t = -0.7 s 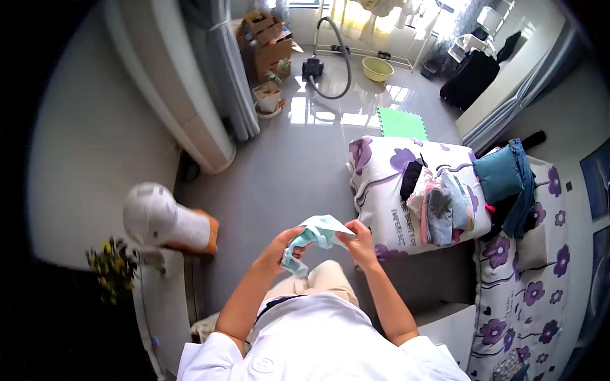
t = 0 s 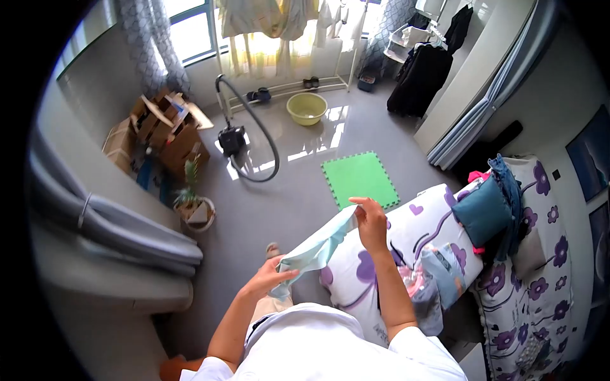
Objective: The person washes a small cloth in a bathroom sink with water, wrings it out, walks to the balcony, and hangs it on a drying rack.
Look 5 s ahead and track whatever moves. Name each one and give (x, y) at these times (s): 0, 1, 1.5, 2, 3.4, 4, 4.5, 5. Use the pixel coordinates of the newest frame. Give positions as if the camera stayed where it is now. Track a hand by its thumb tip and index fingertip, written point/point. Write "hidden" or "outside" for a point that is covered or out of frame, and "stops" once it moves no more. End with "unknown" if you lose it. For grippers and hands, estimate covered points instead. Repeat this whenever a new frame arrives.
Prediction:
light blue cloth: (315, 250) (385, 37) (385, 20) (396, 19) (394, 19) (400, 13) (404, 15) (409, 13)
light blue cloth: hidden hidden hidden hidden hidden hidden (415, 16) (435, 38)
left hand: (299, 272)/(300, 262) (349, 56)/(349, 58) (383, 23)/(383, 20) (401, 17)/(401, 19) (394, 21)/(394, 23) (402, 12)/(402, 13) (407, 13)/(408, 15) (411, 13)/(413, 14)
right hand: (362, 209)/(356, 201) (396, 34)/(395, 32) (393, 17)/(392, 15) (404, 18)/(408, 17) (398, 20)/(400, 21) (401, 18)/(403, 19) (418, 19)/(420, 20) (444, 37)/(449, 38)

